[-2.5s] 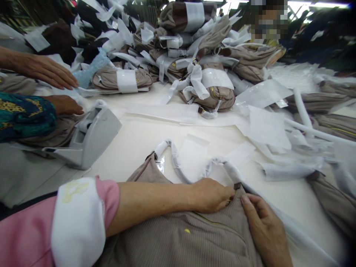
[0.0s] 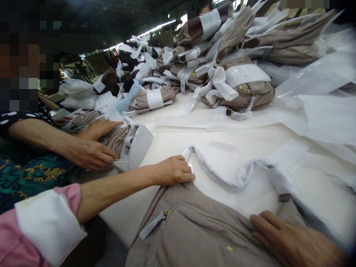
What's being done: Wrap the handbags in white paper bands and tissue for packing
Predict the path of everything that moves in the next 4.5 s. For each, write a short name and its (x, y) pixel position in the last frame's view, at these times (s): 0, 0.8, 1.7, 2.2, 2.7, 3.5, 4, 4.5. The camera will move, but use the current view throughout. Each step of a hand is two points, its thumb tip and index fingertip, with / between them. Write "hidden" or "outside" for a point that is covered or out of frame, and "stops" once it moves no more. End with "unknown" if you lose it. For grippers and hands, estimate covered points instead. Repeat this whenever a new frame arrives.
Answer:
taupe corduroy handbag: (203, 237) (212, 242) outside (231, 241) (231, 242) (228, 239) (237, 254) (237, 257)
left hand: (190, 179)/(191, 180) (184, 172)/(189, 173) outside outside outside outside outside outside
right hand: (260, 230)/(250, 230) (206, 206)/(200, 195) unknown

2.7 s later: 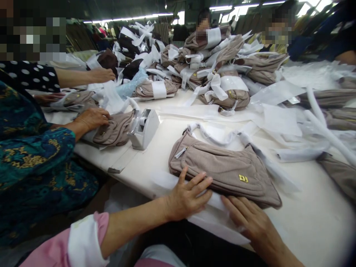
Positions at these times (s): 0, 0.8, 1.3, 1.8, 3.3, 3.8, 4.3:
taupe corduroy handbag: (224, 167) (222, 167) (226, 173) (226, 174) (224, 171) (222, 168) (220, 168)
left hand: (206, 208)/(209, 195) (207, 191)/(207, 190) (206, 192)/(204, 192) (204, 192)/(203, 193) (211, 187)/(221, 184) (212, 182)/(217, 182) (209, 188)/(213, 188)
right hand: (235, 215)/(223, 201) (270, 235)/(270, 226) (251, 224)/(241, 213) unknown

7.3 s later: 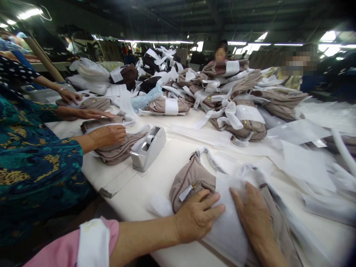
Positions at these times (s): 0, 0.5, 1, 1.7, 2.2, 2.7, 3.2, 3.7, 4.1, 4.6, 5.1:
taupe corduroy handbag: (225, 211) (229, 214) (229, 212) (225, 206) (226, 200) (226, 205) (227, 215) (233, 221) (231, 220) (229, 219) (236, 222)
wide white paper band: (227, 217) (227, 225) (228, 230) (229, 220) (235, 209) (233, 215) (227, 226) (228, 228) (225, 213) (226, 212) (233, 210)
left hand: (214, 219)/(224, 208) (213, 220)/(224, 209) (238, 197)/(238, 189) (239, 206)/(235, 195) (237, 204)/(233, 194) (239, 203)/(230, 190) (238, 200)/(231, 192) (229, 205)/(225, 195) (216, 204)/(222, 195) (216, 197)/(223, 191) (231, 197)/(235, 184)
right hand: (233, 189)/(240, 183) (225, 189)/(224, 193) unknown

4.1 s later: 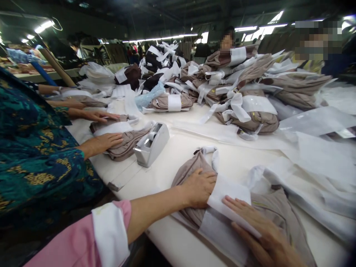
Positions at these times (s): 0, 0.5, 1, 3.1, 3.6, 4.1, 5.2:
taupe corduroy handbag: (234, 215) (231, 214) (238, 217) hidden hidden (223, 204) (227, 203)
wide white paper band: (227, 208) (228, 208) (235, 205) hidden hidden (227, 198) (231, 200)
piece of clear tape: hidden hidden hidden (136, 148) (134, 163) (221, 247) (236, 254)
left hand: (218, 199)/(225, 190) (218, 192)/(226, 186) (232, 191)/(237, 179) unknown
right hand: (238, 231)/(226, 207) (241, 251)/(218, 227) (233, 250)/(216, 228) (136, 145)/(137, 146) (134, 158)/(133, 163) (223, 221)/(218, 228) (240, 260)/(245, 259)

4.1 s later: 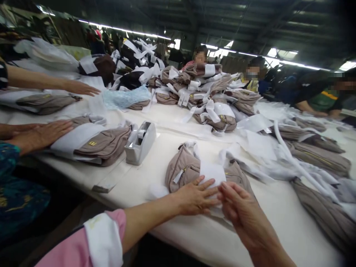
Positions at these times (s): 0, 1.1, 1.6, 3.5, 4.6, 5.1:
piece of clear tape: (219, 199) (221, 212) (219, 212) hidden hidden hidden
left hand: (210, 212)/(220, 199) (212, 211)/(226, 201) (212, 211)/(226, 201) (204, 202)/(204, 197) unknown
right hand: (220, 181)/(215, 191) (225, 213)/(227, 214) (221, 212)/(228, 216) (239, 219)/(234, 207) unknown

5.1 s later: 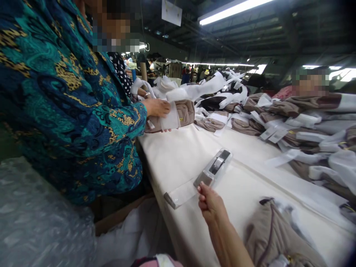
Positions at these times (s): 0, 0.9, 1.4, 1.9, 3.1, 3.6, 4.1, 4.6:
piece of clear tape: (200, 185) outside outside hidden hidden hidden hidden hidden
right hand: (198, 184)/(201, 190) outside outside outside outside outside unknown

